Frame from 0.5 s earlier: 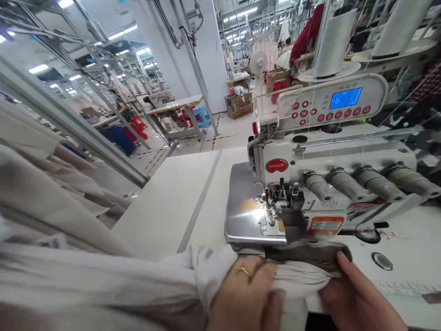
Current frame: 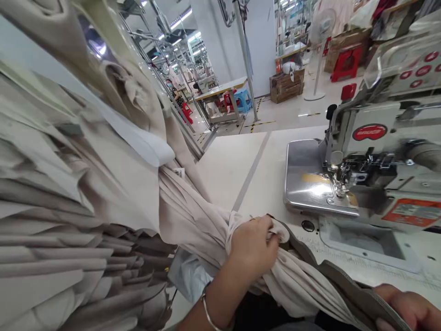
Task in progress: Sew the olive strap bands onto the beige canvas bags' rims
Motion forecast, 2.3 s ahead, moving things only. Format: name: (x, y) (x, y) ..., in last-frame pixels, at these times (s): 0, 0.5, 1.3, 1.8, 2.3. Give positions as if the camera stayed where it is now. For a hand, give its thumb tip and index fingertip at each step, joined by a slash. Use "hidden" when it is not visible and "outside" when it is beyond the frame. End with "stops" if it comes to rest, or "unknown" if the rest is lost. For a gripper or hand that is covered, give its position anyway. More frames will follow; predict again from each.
beige fabric bag with olive band: (289, 274) (253, 270) (260, 249) (273, 256) (278, 258)
left hand: (279, 236)/(274, 235) (225, 233)/(237, 231) (221, 209)/(220, 203) (269, 230)/(282, 235) (282, 243)/(281, 243)

